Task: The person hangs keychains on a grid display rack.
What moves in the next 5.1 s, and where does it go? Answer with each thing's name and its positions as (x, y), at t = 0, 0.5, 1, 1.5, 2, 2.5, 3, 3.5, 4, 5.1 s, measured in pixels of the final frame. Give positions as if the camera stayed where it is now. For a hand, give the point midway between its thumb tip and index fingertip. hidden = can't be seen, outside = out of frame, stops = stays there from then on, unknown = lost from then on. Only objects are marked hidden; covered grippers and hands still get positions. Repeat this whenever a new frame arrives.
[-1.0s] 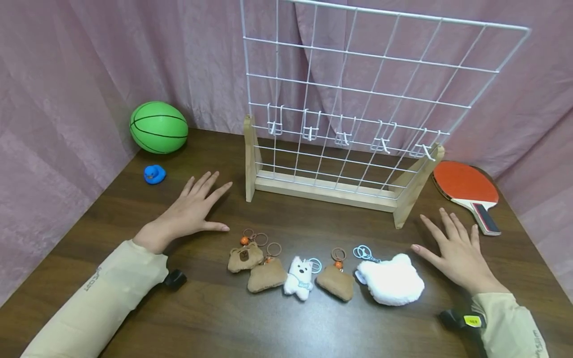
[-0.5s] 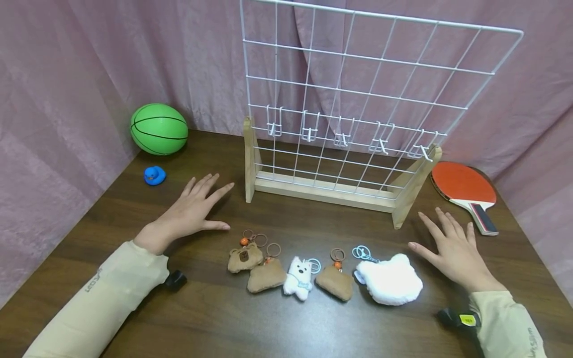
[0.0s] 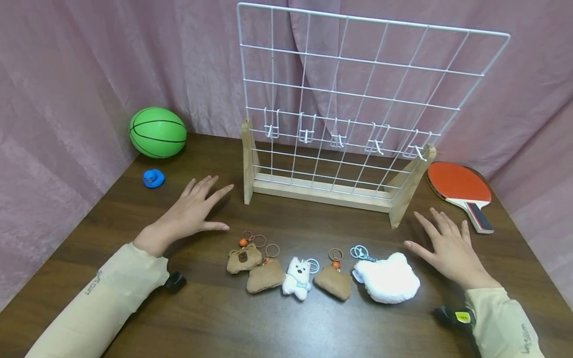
left hand: (229, 206) (229, 199) (231, 186) (236, 176) (240, 173) (243, 177) stops
right hand: (406, 226) (410, 222) (409, 224) (398, 225) (382, 237) (369, 243) (360, 250) stops

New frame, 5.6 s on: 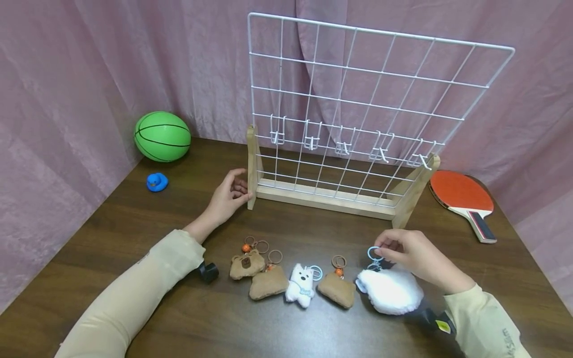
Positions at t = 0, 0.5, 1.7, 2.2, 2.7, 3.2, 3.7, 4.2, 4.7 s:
large white plush keychain: (391, 290) (394, 289) (396, 217) (411, 202) (409, 200) stops
right hand: (373, 252) (385, 249) (414, 193) (429, 173) (426, 169) (427, 167) (433, 165) (413, 194) (382, 225)

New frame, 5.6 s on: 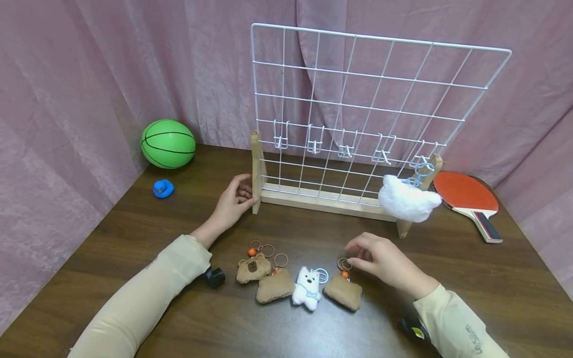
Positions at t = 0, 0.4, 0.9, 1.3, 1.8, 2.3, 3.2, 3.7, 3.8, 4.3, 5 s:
brown plush keychain with orange bead: (343, 292) (343, 292) (343, 292) (343, 292) (344, 291) (344, 286) (357, 243) (365, 224) (364, 224) (373, 197) (372, 189)
right hand: (344, 256) (340, 261) (342, 262) (341, 261) (340, 260) (345, 252) (366, 225) (375, 199) (377, 194) (387, 168) (388, 163)

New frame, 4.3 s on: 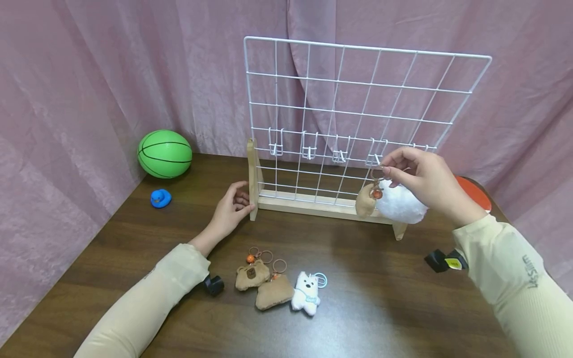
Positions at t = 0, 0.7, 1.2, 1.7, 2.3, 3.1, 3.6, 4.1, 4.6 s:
right hand: (380, 171) (381, 166) (380, 166) (383, 161) (382, 173) (361, 216) (347, 236) (332, 255) (322, 271)

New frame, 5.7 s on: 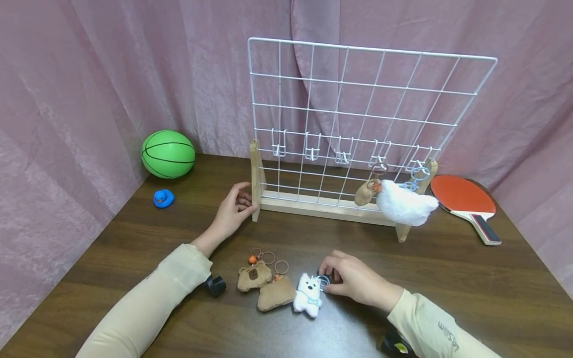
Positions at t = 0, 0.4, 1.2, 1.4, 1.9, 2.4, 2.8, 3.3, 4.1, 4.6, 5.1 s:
small white dog plush keychain: (308, 295) (308, 296) (309, 299) (310, 299) (313, 299) (324, 270) (330, 244) (332, 219) (335, 192) (337, 189) (334, 186)
right hand: (320, 281) (322, 282) (324, 275) (325, 274) (327, 266) (331, 245) (334, 220) (337, 191) (346, 163) stops

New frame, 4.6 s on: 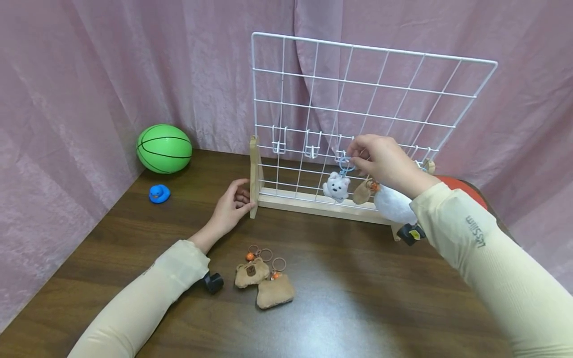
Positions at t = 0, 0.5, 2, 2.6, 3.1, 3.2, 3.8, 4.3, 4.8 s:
right hand: (347, 159) (345, 158) (329, 200) (304, 227) (289, 244) (287, 246) (280, 259) (277, 261) (278, 264)

